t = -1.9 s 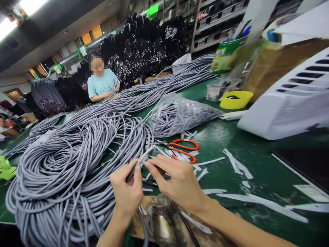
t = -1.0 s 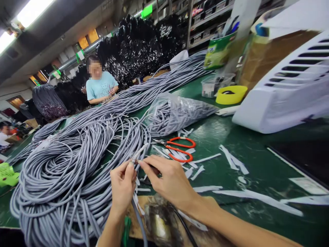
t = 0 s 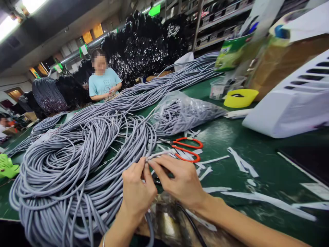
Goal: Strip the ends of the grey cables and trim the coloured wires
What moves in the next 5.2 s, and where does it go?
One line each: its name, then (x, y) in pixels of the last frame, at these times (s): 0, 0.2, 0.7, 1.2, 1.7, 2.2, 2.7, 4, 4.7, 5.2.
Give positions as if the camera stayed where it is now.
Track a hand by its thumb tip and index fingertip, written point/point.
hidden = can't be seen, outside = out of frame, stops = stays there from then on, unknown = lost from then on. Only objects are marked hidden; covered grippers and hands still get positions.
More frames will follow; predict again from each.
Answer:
grey cable with stripped end: (142, 172) (142, 171) (139, 168) (135, 168) (140, 170) (142, 171) (142, 172) (142, 168) (137, 166) (138, 168)
left hand: (143, 165)/(146, 158) (141, 166)/(146, 159) (147, 161)/(148, 177) (143, 159)/(148, 165) (145, 163)/(154, 161) (145, 166)/(148, 162) (144, 165)/(149, 161) (146, 164)/(149, 165) (139, 160)/(146, 170) (143, 161)/(148, 172)
right hand: (153, 161)/(149, 167) (151, 163)/(148, 168) (153, 150)/(155, 158) (154, 154)/(153, 157) (153, 159)/(151, 166) (154, 163)/(151, 169) (152, 162)/(151, 169) (155, 155)/(153, 165) (155, 154)/(155, 160) (152, 158)/(150, 164)

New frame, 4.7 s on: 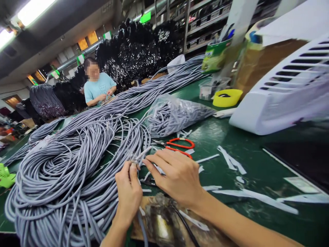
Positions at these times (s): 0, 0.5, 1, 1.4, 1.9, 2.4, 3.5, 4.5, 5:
grey cable with stripped end: (131, 170) (131, 172) (128, 174) (136, 175) (133, 175) (130, 174) (130, 174) (139, 177) (133, 176)
left hand: (132, 164)/(139, 173) (136, 165)/(142, 175) (131, 164)/(137, 167) (141, 165)/(139, 172) (134, 170)/(139, 170) (134, 167)/(139, 165) (137, 165)/(140, 169) (144, 170)/(143, 172) (136, 168)/(133, 173)
right hand: (145, 157)/(147, 163) (144, 161)/(143, 168) (145, 159)/(146, 166) (145, 160)/(145, 166) (144, 166)/(142, 172) (146, 159)/(146, 164) (142, 162)/(142, 172) (148, 150)/(148, 156) (144, 162)/(144, 171)

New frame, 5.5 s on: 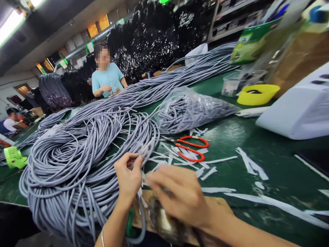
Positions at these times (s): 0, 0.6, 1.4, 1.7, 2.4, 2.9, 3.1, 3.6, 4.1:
grey cable with stripped end: (136, 163) (139, 165) (142, 168) (137, 172) (138, 166) (140, 167) (145, 171) (146, 177) (156, 180)
thin dark metal pick: hidden hidden hidden hidden (166, 156) (169, 152) (170, 150) (165, 160) (173, 149)
left hand: (139, 158)/(142, 160) (141, 161)/(144, 165) (144, 164)/(149, 165) (142, 166)/(147, 168) (148, 160)/(146, 158) (144, 160)/(142, 159) (151, 165)/(153, 165) (152, 167)/(140, 170) (161, 176)/(150, 190)
right hand: (152, 179)/(147, 185) (156, 156)/(155, 162) (155, 151)/(156, 158) unknown

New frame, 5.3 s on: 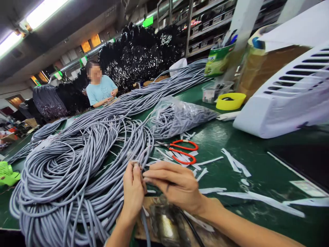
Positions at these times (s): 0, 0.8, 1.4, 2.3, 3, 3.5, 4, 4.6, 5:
grey cable with stripped end: (136, 169) (133, 171) (140, 174) (140, 176) (145, 176) (144, 178) (145, 174) (148, 183) (146, 186)
thin dark metal pick: hidden (153, 161) hidden hidden (160, 168) (159, 174) (162, 158) (164, 160) (179, 144)
left hand: (140, 162)/(140, 173) (138, 167)/(141, 165) (142, 171)/(149, 170) (143, 172)/(151, 174) (150, 167)/(151, 176) (148, 166)/(149, 173) (151, 171)/(149, 168) (151, 176)/(148, 185) (149, 183)/(146, 195)
right hand: (150, 170)/(146, 175) (159, 157)/(157, 161) (159, 162)/(156, 171) (147, 163)/(159, 172) (152, 159)/(151, 166) (148, 164)/(148, 164) (146, 158)/(151, 163) (153, 158)/(154, 164) (164, 143)/(164, 147)

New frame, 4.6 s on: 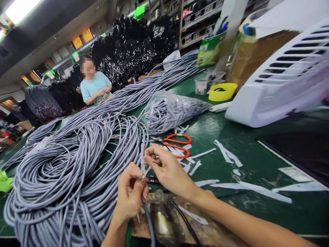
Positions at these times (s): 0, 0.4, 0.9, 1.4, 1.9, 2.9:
grey cable with stripped end: (142, 183) (140, 186) (144, 182) (150, 186) (142, 181) (134, 177)
thin dark metal pick: (157, 158) (172, 141) hidden hidden hidden (161, 163)
left hand: (145, 176)/(143, 184) (142, 183)/(140, 195) (146, 182)/(143, 169) (151, 187)/(153, 206) (142, 180)/(138, 184) (136, 173)/(135, 171)
right hand: (146, 157)/(147, 162) (156, 140)/(157, 144) (147, 164)/(140, 156) (151, 149)/(154, 158) (139, 173)/(138, 165) (139, 163)/(143, 167)

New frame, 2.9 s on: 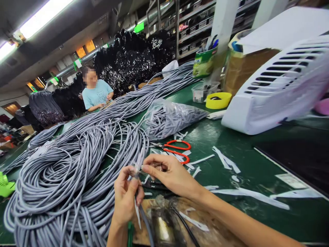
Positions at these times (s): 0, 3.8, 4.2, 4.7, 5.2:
grey cable with stripped end: (135, 181) hidden (98, 142) (102, 140) (105, 139)
thin dark metal pick: (161, 167) hidden hidden outside hidden
right hand: (140, 167)/(144, 171) (151, 175)/(147, 173) (160, 154)/(158, 156) outside outside/(296, 148)

